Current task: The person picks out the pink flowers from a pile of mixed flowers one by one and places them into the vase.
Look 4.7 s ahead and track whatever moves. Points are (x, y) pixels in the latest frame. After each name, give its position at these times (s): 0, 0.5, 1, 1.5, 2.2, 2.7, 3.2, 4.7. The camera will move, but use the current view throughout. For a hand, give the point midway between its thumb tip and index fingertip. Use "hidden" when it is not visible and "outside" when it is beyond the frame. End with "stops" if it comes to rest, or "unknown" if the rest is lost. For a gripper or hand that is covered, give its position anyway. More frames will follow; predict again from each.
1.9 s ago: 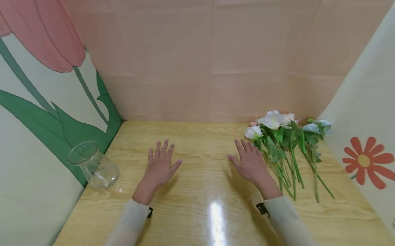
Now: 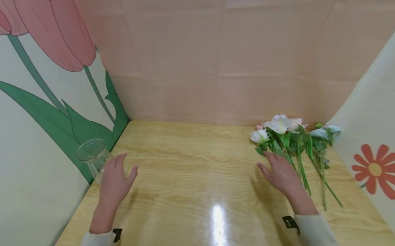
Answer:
clear glass vase: (98, 161) (98, 161) (98, 161) (98, 161) (103, 165) (103, 165) (104, 164) (112, 165)
white rose with leafy stem: (269, 150) (269, 150) (269, 150) (269, 150) (269, 150) (269, 150) (272, 159) (253, 151)
left hand: (141, 161) (126, 164) (109, 169) (102, 162) (106, 156) (110, 154) (114, 153) (123, 155)
right hand: (271, 157) (277, 161) (282, 161) (291, 164) (298, 166) (300, 167) (294, 171) (270, 165)

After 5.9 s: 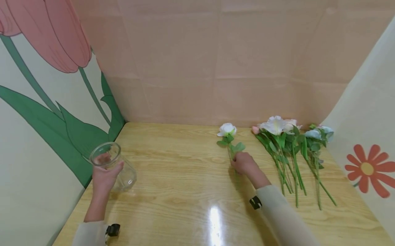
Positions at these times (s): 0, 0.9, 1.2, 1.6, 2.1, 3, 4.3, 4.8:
clear glass vase: (115, 167) (118, 169) (119, 169) (120, 169) (120, 169) (122, 171) (127, 172) (129, 173)
large white flower with thin stem: (280, 146) (280, 146) (280, 146) (280, 146) (280, 146) (281, 146) (280, 142) (271, 140)
left hand: (126, 158) (128, 159) (129, 159) (130, 160) (131, 160) (133, 162) (139, 163) (140, 163)
right hand: (245, 166) (245, 165) (252, 161) (261, 161) (275, 159) (294, 159) (295, 162) (283, 157)

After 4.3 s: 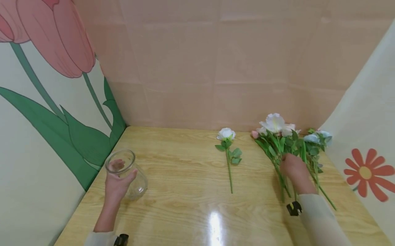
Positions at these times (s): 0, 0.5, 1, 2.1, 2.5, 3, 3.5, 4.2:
clear glass vase: (128, 175) (129, 175) (131, 175) (133, 175) (136, 175) (141, 175) (145, 175) (148, 175)
large white flower with thin stem: (280, 146) (270, 144) (256, 147) (240, 152) stops
left hand: (139, 166) (141, 166) (142, 166) (144, 166) (149, 166) (154, 166) (158, 167) (161, 167)
right hand: (295, 165) (282, 160) (268, 159) (254, 166) (253, 168) (254, 167) (262, 168) (276, 167)

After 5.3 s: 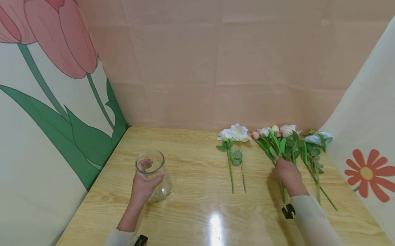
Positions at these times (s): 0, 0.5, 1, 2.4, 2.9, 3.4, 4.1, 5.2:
clear glass vase: (154, 176) (154, 176) (157, 176) (163, 176) (165, 177) (165, 177) (169, 177) (173, 177)
white rose with leafy stem: (280, 155) (280, 155) (280, 157) (270, 150) (260, 146) (247, 145) (232, 148) (222, 154)
left hand: (167, 167) (168, 167) (170, 167) (176, 168) (178, 168) (178, 168) (183, 169) (187, 169)
right hand: (287, 170) (290, 171) (290, 171) (282, 167) (271, 164) (260, 163) (250, 166) (238, 170)

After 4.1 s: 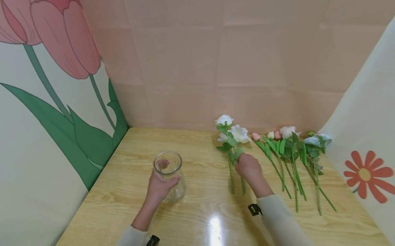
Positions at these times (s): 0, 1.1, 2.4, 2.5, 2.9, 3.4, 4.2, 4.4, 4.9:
clear glass vase: (170, 177) (174, 177) (177, 177) (178, 177) (179, 178) stops
white rose with leafy stem: (233, 149) (223, 154) (222, 160) stops
left hand: (184, 170) (188, 170) (191, 169) (191, 169) (193, 169) stops
right hand: (250, 166) (238, 170) (251, 169) (254, 167) (265, 167) (276, 169) (283, 170) stops

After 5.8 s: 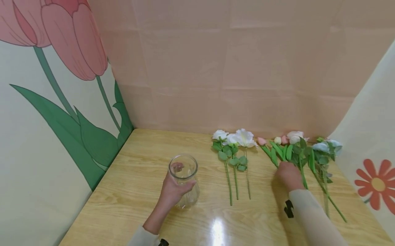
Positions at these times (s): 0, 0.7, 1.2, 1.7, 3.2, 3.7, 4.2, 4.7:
pink tulip with green leaves: (275, 160) (278, 157) (279, 153) (281, 150) (270, 144) (264, 141) (256, 138) (250, 133)
right hand: (292, 172) (289, 171) (289, 165) (289, 160) (272, 156) (266, 153) (258, 151) (251, 148)

